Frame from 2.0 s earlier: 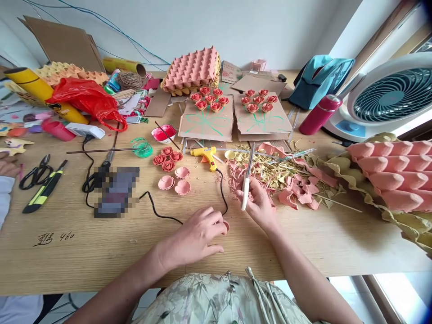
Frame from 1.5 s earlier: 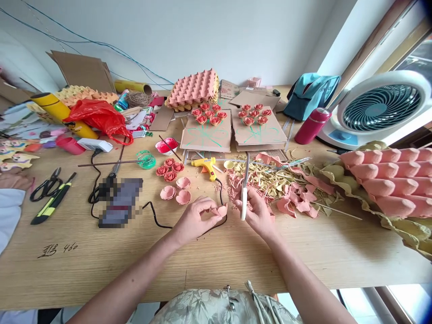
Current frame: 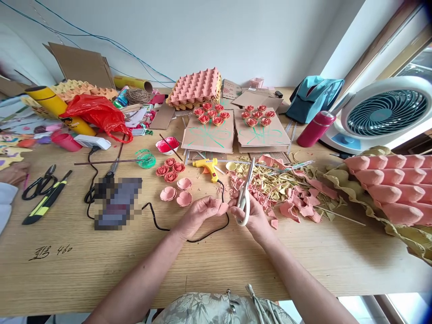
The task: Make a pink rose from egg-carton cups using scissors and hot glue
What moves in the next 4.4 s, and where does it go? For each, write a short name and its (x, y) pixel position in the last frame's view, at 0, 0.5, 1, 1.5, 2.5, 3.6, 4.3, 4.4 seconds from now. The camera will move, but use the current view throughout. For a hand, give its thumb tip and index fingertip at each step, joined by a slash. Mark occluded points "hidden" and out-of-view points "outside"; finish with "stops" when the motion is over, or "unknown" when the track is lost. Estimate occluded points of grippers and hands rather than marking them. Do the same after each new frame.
white-handled scissors: (246, 192) (242, 194) (233, 205) (233, 209) (233, 211) (228, 209) stops
pink egg-carton cup: (222, 208) (221, 211) (213, 200) (213, 204) (211, 200) (211, 199) (216, 204) (216, 204)
left hand: (221, 208)/(212, 214) (221, 206)/(213, 216) (215, 198)/(212, 204) (211, 202)/(210, 207) (214, 201)/(212, 203) (214, 199)/(212, 198) (218, 204)/(220, 205) (219, 205)/(220, 205)
right hand: (231, 207)/(234, 199) (227, 211)/(231, 202) (232, 215)/(240, 217) (229, 215)/(234, 225) (229, 218)/(237, 224) (232, 216)/(237, 217) (228, 221)/(234, 216) (228, 222)/(233, 216)

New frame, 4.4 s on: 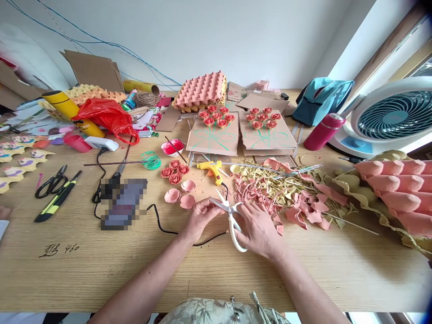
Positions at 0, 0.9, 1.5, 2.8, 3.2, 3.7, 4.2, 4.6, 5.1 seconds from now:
white-handled scissors: (232, 214) (231, 215) (231, 218) (231, 217) (247, 203) (240, 205) (247, 202) (234, 213) (230, 217)
pink egg-carton cup: (220, 208) (219, 208) (219, 209) (216, 209) (222, 216) (225, 221) (225, 209) (214, 200) (210, 201)
left hand: (223, 209)/(224, 209) (222, 208)/(224, 209) (222, 210)/(224, 210) (219, 211)/(215, 211) (223, 215)/(217, 217) (229, 223)/(227, 218) (229, 221)/(229, 201) (216, 209)/(214, 192) (216, 210)/(213, 191)
right hand: (232, 226)/(238, 220) (231, 229)/(238, 222) (233, 230)/(240, 227) (232, 227)/(243, 231) (235, 219)/(239, 213) (227, 223)/(234, 216) (229, 217)/(236, 208) (230, 224)/(240, 225) (228, 229)/(236, 226)

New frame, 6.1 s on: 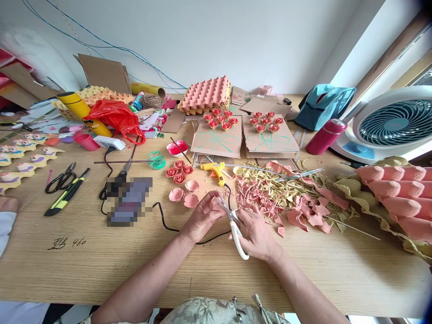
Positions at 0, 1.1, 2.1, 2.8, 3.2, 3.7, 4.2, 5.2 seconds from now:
white-handled scissors: (232, 221) (232, 221) (232, 223) (233, 216) (253, 198) (247, 203) (245, 207) (235, 214)
pink egg-carton cup: (217, 204) (217, 203) (214, 200) (215, 201) (227, 204) (225, 217) (226, 209) (222, 205)
left hand: (223, 213)/(220, 196) (222, 213)/(220, 194) (217, 210)/(216, 190) (218, 206)/(215, 189) (231, 215)/(226, 198) (230, 215)/(228, 206) (227, 208)/(223, 210) (224, 206)/(224, 207)
right hand: (229, 231)/(240, 230) (228, 233)/(238, 231) (230, 233)/(242, 235) (225, 227)/(239, 228) (232, 216)/(239, 207) (232, 222)/(238, 213) (243, 216)/(251, 220) (238, 222)/(243, 221)

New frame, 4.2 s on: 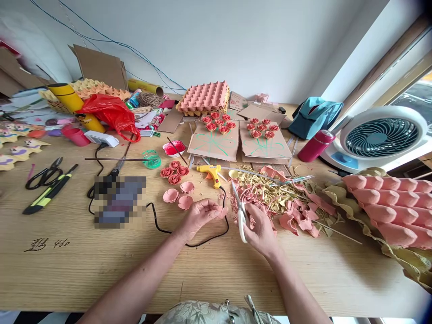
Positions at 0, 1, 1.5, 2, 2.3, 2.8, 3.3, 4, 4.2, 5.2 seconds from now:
white-handled scissors: (240, 210) (229, 217) (228, 218) (229, 221) (229, 222) (229, 223) (236, 217) (237, 209) (241, 207) (246, 205)
pink egg-carton cup: (221, 212) (217, 208) (217, 210) (216, 212) (216, 211) (214, 212) (217, 214) (221, 232) (220, 221) (223, 209)
left hand: (222, 211)/(217, 213) (220, 208)/(219, 209) (222, 212)/(221, 213) (223, 214)/(222, 216) (222, 214)/(221, 217) (218, 215)/(217, 217) (217, 211)/(213, 215) (229, 233)/(226, 216) (227, 229)/(227, 209) (228, 219)/(225, 200)
right hand: (237, 219)/(245, 223) (232, 225)/(237, 224) (230, 229)/(236, 224) (231, 231)/(241, 232) (231, 232)/(240, 233) (229, 233)/(240, 234) (234, 223)/(245, 231) (225, 227)/(231, 220) (226, 224)/(232, 217) (227, 221)/(235, 214)

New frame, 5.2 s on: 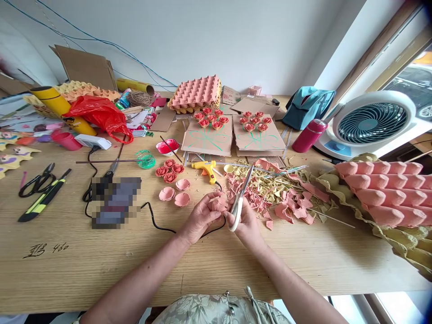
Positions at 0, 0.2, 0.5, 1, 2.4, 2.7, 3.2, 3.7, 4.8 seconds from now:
white-handled scissors: (240, 198) (236, 202) (223, 214) (223, 217) (224, 218) (225, 218) (225, 219) (225, 215) (242, 198)
pink egg-carton cup: (218, 203) (211, 199) (205, 195) (204, 197) (208, 201) (207, 201) (204, 198) (204, 196) (216, 206)
left hand: (223, 213)/(220, 195) (215, 206)/(212, 191) (208, 200)/(204, 187) (210, 202)/(204, 189) (216, 207)/(209, 194) (215, 207)/(208, 194) (211, 205)/(206, 191) (208, 202)/(204, 188) (216, 206)/(216, 200)
right hand: (222, 215)/(230, 208) (225, 215)/(230, 214) (217, 224)/(228, 226) (216, 226)/(221, 226) (222, 230)/(224, 229) (223, 230)/(224, 229) (222, 228)/(226, 230) (221, 225)/(226, 229) (232, 209)/(238, 208)

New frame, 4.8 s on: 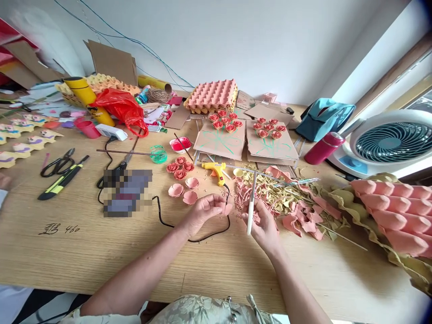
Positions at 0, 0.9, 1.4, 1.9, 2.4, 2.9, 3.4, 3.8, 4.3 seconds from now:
white-handled scissors: (251, 203) (235, 213) (233, 214) (232, 215) (232, 218) (232, 219) (232, 220) (237, 215) (244, 206)
pink egg-carton cup: (225, 208) (219, 201) (220, 204) (221, 207) (221, 207) (221, 208) (218, 208) (218, 209) (224, 226)
left hand: (225, 209)/(225, 203) (222, 201)/(219, 203) (224, 205)/(223, 205) (226, 209)/(225, 209) (229, 211)/(227, 211) (227, 211)/(225, 212) (223, 212)/(220, 212) (222, 208)/(215, 202) (231, 227)/(228, 211)
right hand: (241, 214)/(246, 213) (238, 220)/(243, 221) (236, 221)/(241, 221) (232, 225)/(238, 220) (233, 227)/(241, 228) (234, 228)/(243, 231) (233, 228)/(241, 232) (237, 220)/(248, 228) (232, 221)/(234, 215)

